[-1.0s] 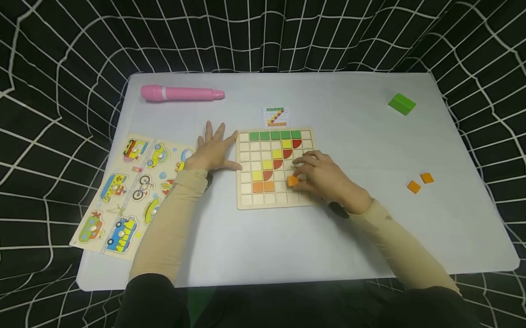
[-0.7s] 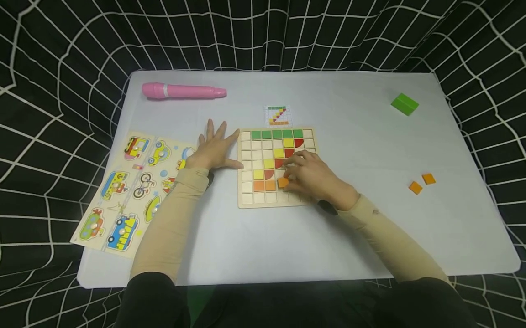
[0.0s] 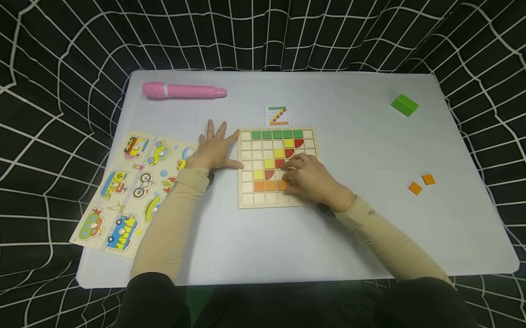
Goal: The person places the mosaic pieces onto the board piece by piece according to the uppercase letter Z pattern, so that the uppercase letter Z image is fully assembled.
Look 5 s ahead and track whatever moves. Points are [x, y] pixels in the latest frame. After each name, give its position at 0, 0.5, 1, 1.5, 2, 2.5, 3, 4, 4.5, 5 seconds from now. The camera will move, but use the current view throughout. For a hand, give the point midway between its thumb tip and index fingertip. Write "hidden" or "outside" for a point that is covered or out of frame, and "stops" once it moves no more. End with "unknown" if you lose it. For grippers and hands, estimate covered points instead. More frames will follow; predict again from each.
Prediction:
orange square mosaic tile: [415, 189] [415, 189] [415, 188] [415, 188] [409, 184] [364, 170] [308, 176] [294, 184] stops
right hand: [290, 186] [325, 166] [392, 174] [423, 188] [417, 185] [371, 173] [314, 178] [306, 179] [379, 169] [428, 181]

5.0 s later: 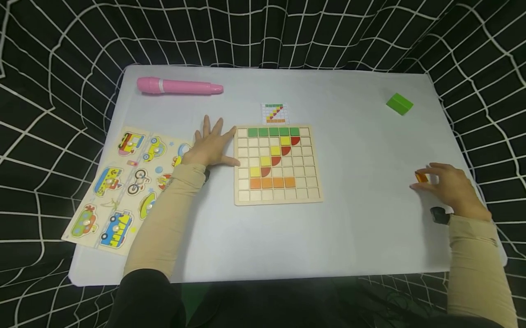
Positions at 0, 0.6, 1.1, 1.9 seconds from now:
orange square mosaic tile: [422, 178] [423, 183] [408, 175] hidden

